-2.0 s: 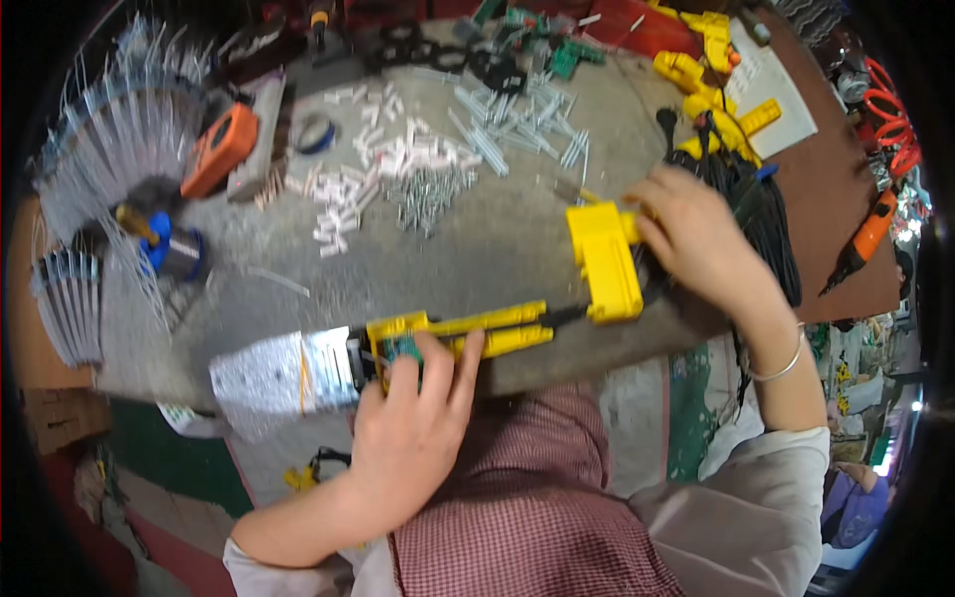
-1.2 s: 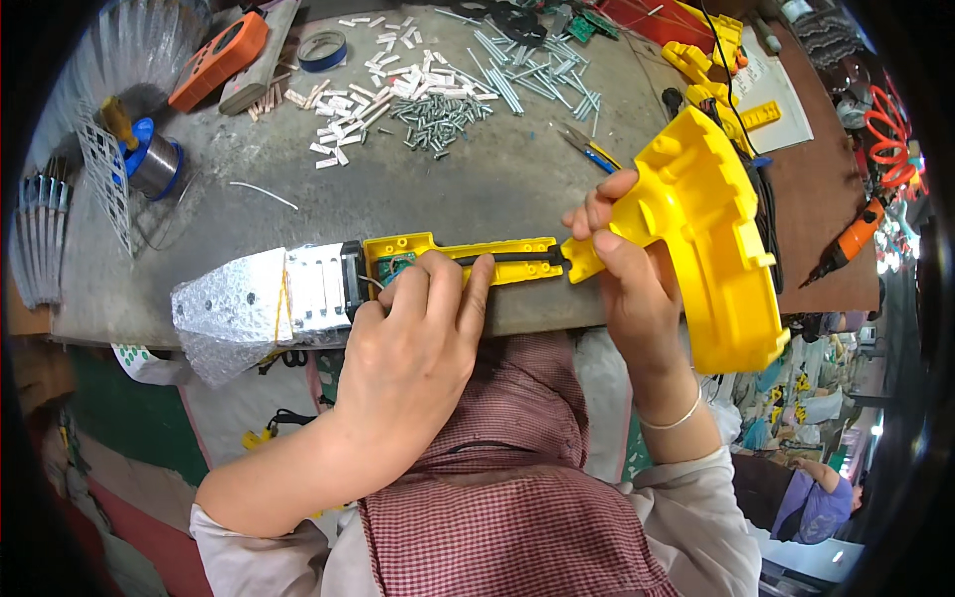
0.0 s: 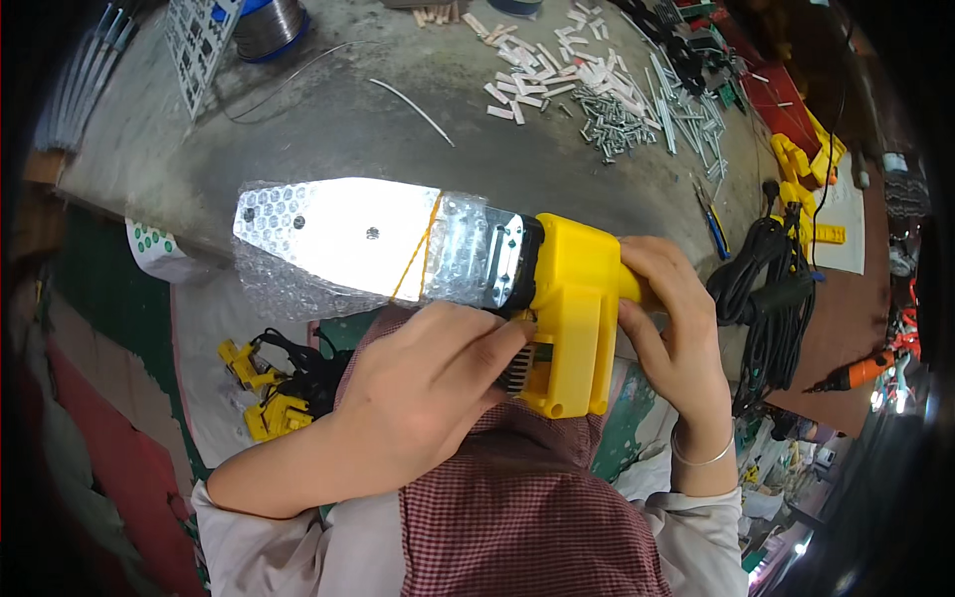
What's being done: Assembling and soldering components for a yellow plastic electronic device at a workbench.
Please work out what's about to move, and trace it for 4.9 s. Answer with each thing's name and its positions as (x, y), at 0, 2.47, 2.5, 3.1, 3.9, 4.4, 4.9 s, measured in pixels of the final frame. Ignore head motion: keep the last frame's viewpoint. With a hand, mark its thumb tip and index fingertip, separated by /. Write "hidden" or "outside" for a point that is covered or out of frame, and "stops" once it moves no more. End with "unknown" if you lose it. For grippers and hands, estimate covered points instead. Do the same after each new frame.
yellow plastic housing cover: (579, 298) (543, 260) (540, 268) (541, 279) (556, 277) (583, 271) (583, 271)
corded pipe welder body with wrapped heating plate: (492, 261) (358, 203) (354, 201) (470, 249) (489, 259) (529, 233) (529, 233)
left hand: (491, 400)/(520, 327) (560, 207)/(551, 194) (555, 207)/(549, 195) (529, 110)/(546, 100) (544, 213)/(566, 206) (553, 142)/(573, 132) (540, 387)/(563, 355)
right hand: (616, 310)/(616, 255) (619, 235)/(623, 233) (616, 239)/(620, 239) (604, 152)/(600, 115) (689, 271)/(683, 261) (686, 292)/(697, 275) (646, 210)/(652, 192)

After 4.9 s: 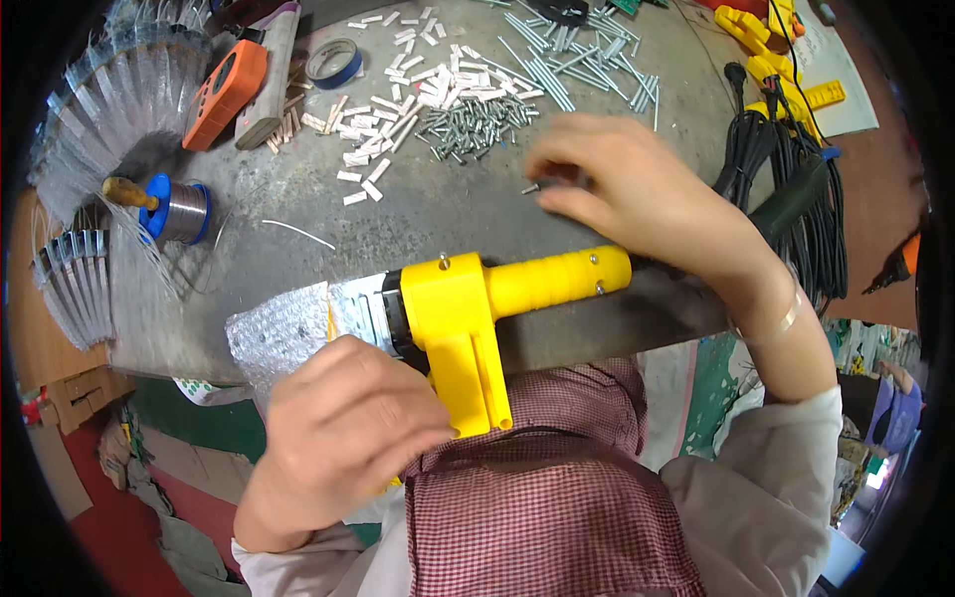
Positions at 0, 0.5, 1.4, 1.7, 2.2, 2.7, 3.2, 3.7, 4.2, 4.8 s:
yellow plastic housing cover: (460, 321) (460, 321) (464, 323) (467, 329) (474, 330) (482, 371) (498, 337) (485, 332) (492, 381) (569, 270)
corded pipe welder body with wrapped heating plate: (388, 310) (388, 310) (291, 334) (252, 352) (396, 340) (319, 346) (313, 359) (308, 333) (336, 323) (366, 311)
dark green electric screwdriver: (791, 201) (791, 201) (791, 201) (791, 201) (791, 201) (791, 201) (791, 201) (763, 205) (818, 232) (817, 275)
short silver screw: (594, 258) (594, 258) (593, 258) (605, 263) (609, 263) (614, 263) (619, 264) (602, 257) (592, 259) (578, 256)
short silver screw: (600, 288) (600, 288) (599, 284) (613, 291) (618, 292) (623, 293) (629, 294) (613, 286) (599, 286) (585, 284)
short silver screw: (530, 190) (501, 419) hidden hidden hidden hidden hidden hidden hidden hidden
long silver screw: hidden hidden hidden (541, 107) (427, 214) hidden hidden hidden hidden hidden
long silver screw: hidden hidden hidden (543, 113) (551, 287) (509, 308) hidden hidden hidden hidden
left hand: (447, 436)/(442, 410) (463, 447)/(449, 424) (456, 331)/(442, 257) (409, 296)/(413, 249) (419, 235)/(446, 150) (506, 279)/(563, 230) (478, 249)/(500, 235) (483, 228)/(506, 215) (520, 292)/(566, 258) (565, 292)/(550, 228)
right hand: (552, 194)/(547, 173) (536, 434)/(537, 420) (556, 115)/(575, 101) (571, 121)/(576, 111) (599, 302)/(598, 292) (541, 304)/(544, 305) (692, 279)/(688, 252) (771, 179)/(809, 173) (844, 215)/(828, 194) (905, 267)/(854, 156)

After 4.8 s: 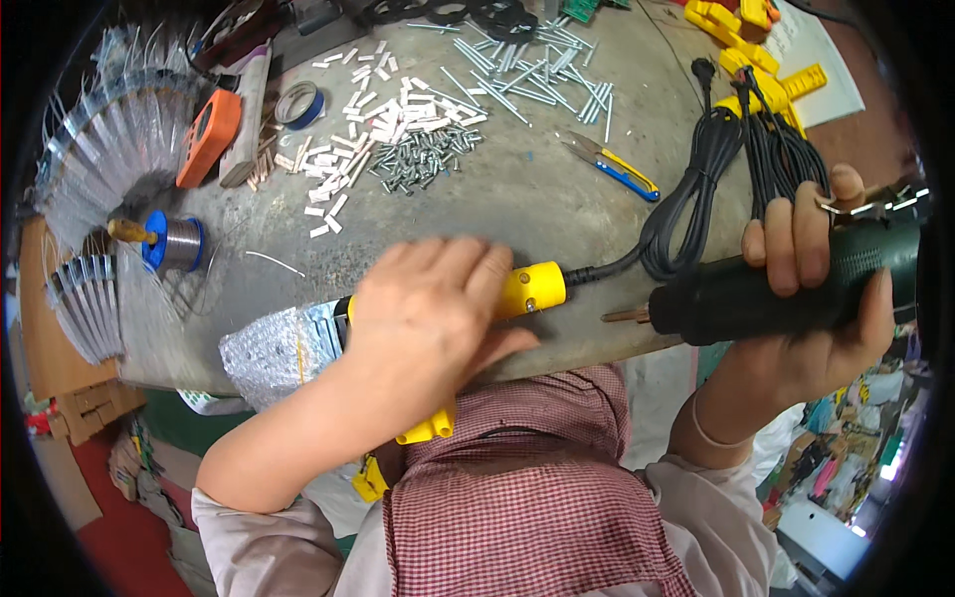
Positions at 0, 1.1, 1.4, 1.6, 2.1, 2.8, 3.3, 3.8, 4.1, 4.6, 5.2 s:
yellow plastic housing cover: (515, 291) (393, 312) (419, 317) (417, 314) (418, 313) (437, 270) (420, 272) (426, 271) (536, 229) (451, 274) (459, 284)
corded pipe welder body with wrapped heating plate: (328, 331) (362, 333) (386, 335) (386, 330) (386, 329) (359, 288) (363, 284) (347, 304) (320, 302) (366, 287) (390, 296)
dark green electric screwdriver: (776, 291) (605, 250) (484, 288) (517, 282) (537, 351) (446, 484) (380, 493) outside (420, 312) outside (325, 558)
left hand: (515, 312)/(492, 253) (536, 321)/(516, 276) (541, 325)/(531, 286) (539, 322)/(527, 285) (535, 316)/(531, 287) (443, 356)/(462, 304) (449, 356)/(449, 334) (437, 380)/(451, 317) (455, 363)/(433, 301) (481, 372)/(475, 314) (498, 389)/(483, 335)
right hand: (887, 276)/(823, 150) (779, 366)/(680, 116) (609, 469)/(623, 202) (642, 404)/(623, 172) (664, 549)/(702, 287) outside outside/(344, 560) outside/(429, 582) (342, 444)/(367, 302) (372, 578)/(364, 463) outside/(414, 519)

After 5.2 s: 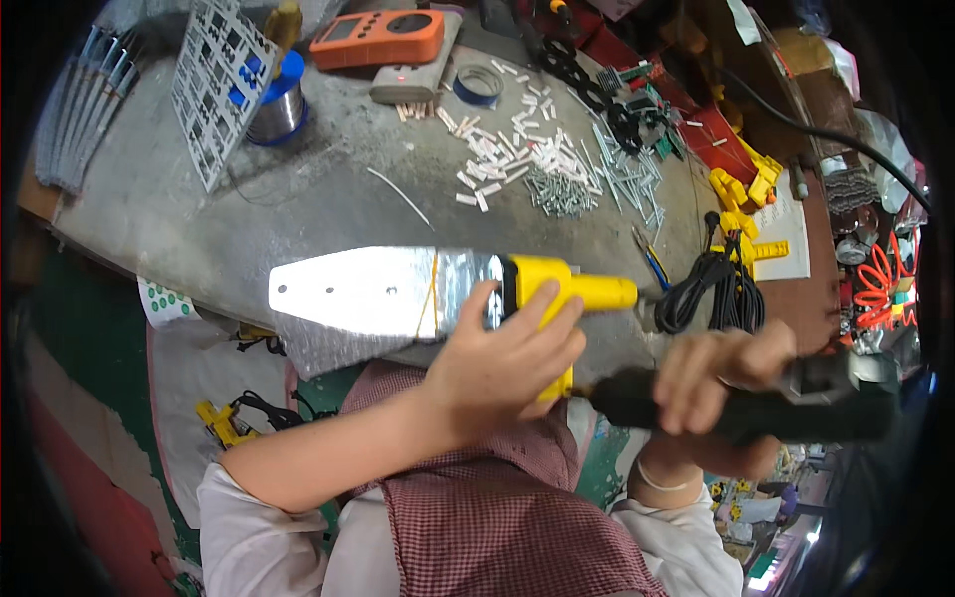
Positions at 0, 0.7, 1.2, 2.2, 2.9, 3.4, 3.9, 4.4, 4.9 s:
yellow plastic housing cover: (555, 298) (544, 338) (541, 341) (544, 341) (543, 341) (527, 341) (539, 344) (549, 335) (551, 349)
corded pipe welder body with wrapped heating plate: (477, 287) (487, 328) (486, 331) (490, 339) (487, 338) (476, 329) (488, 333) (499, 330) (409, 332)
dark green electric screwdriver: (724, 406) (685, 301) (671, 299) (665, 303) (665, 301) (675, 339) (666, 345) (673, 342) (721, 252)
left hand: (547, 395)/(575, 341) (506, 372)/(497, 287) (498, 375)/(482, 290) (501, 392)/(495, 302) (496, 387)/(497, 299) (480, 371)/(488, 285) (494, 383)/(491, 288) (514, 376)/(501, 282) (554, 334)/(542, 249)
right hand: (772, 467)/(753, 357) (740, 291)/(721, 268) (729, 287)/(709, 269) (727, 273)/(708, 263) (724, 268)/(703, 259) (735, 322)/(711, 300) (726, 333)/(709, 317) (739, 329)/(720, 311) (818, 244)/(739, 210)

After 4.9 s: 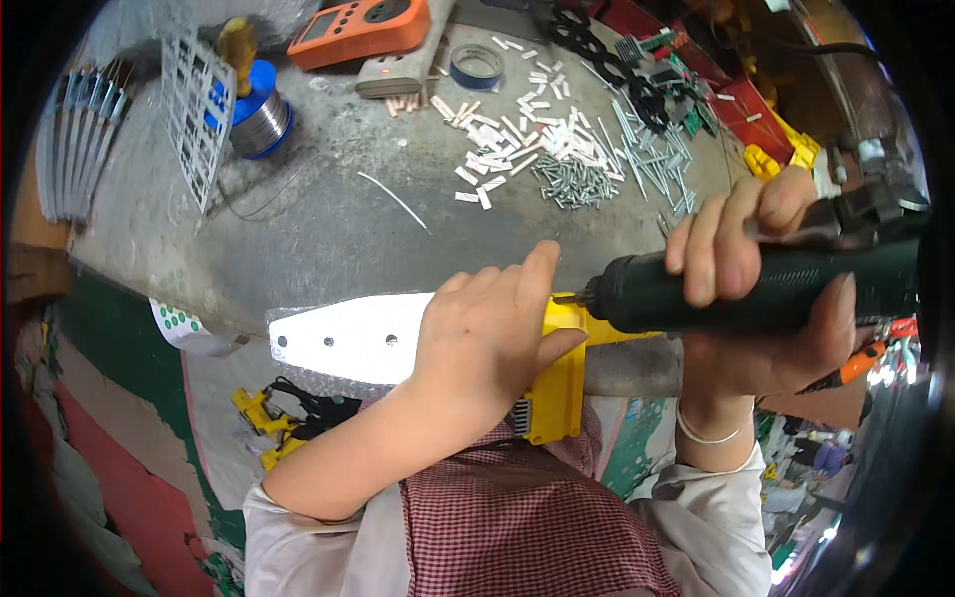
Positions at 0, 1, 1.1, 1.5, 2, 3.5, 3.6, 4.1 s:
yellow plastic housing cover: (560, 358) (528, 377) (527, 397) (533, 359) (538, 330) (556, 358) (568, 375) (573, 354)
corded pipe welder body with wrapped heating plate: (410, 339) (476, 347) (496, 356) (336, 283) (464, 315) (494, 323) (528, 337) (510, 317)
dark green electric screwdriver: (746, 287) (828, 299) (789, 310) (763, 304) (754, 316) stops
teal-handled hand screwdriver: hidden hidden hidden hidden hidden (783, 423) (844, 395) (769, 360)
left hand: (566, 340)/(551, 250) (409, 365)/(428, 295) (423, 354)/(447, 299) (463, 356)/(476, 309) (387, 373)/(421, 277) (442, 348)/(470, 261) (452, 348)/(486, 267) (445, 342)/(490, 263)
right hand: (866, 287)/(774, 224) (856, 256)/(840, 247) (803, 278)/(800, 272) (756, 313)/(784, 301) (782, 353)/(789, 345) (735, 402)/(773, 380) (818, 371)/(845, 359) (754, 369)/(763, 354)

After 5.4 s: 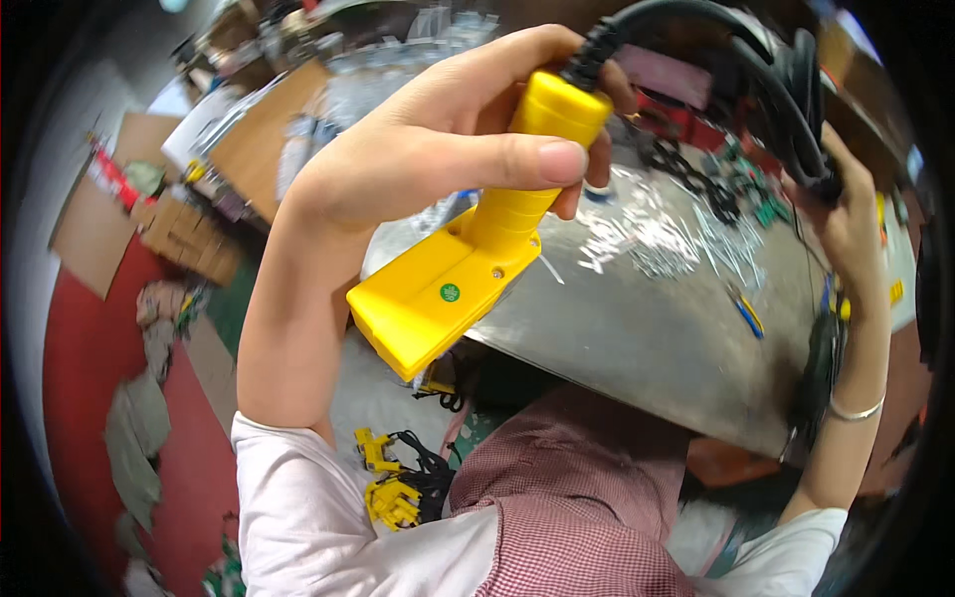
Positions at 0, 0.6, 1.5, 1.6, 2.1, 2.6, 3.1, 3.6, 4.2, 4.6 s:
yellow plastic housing cover: (475, 254) (390, 388) hidden hidden hidden hidden hidden hidden hidden hidden
corded pipe welder body with wrapped heating plate: (470, 224) (402, 379) hidden hidden hidden hidden hidden hidden hidden hidden
bubble-wrapped heating plate with white leads: hidden hidden (306, 158) (306, 146) (334, 190) (609, 315) (623, 329) (608, 326) (585, 320) (592, 337)
black plastic collar ring: hidden hidden hidden hidden (722, 195) (739, 202) (704, 342) (662, 358) (651, 361) (644, 363)
yellow plastic housing half: (876, 294) (876, 294) (876, 294) (876, 294) (876, 294) (876, 294) (876, 294) (876, 294) (877, 311) (918, 286)
left hand: (601, 181)/(614, 95) (379, 378)/(384, 371) (308, 161)/(289, 142) (311, 155)/(298, 136) (336, 186)/(332, 172) (633, 386)/(672, 301) (631, 371)/(645, 299) (656, 387)/(688, 314) (637, 386)/(663, 335) (596, 388)/(614, 329)
right hand: (794, 177)/(802, 119) (508, 346)/(495, 317) (603, 348)/(598, 351) (598, 340)/(594, 339) (717, 203)/(723, 201) (735, 208)/(746, 206) (713, 361)/(714, 358) (669, 400)/(672, 369) (890, 305)/(892, 289) unknown

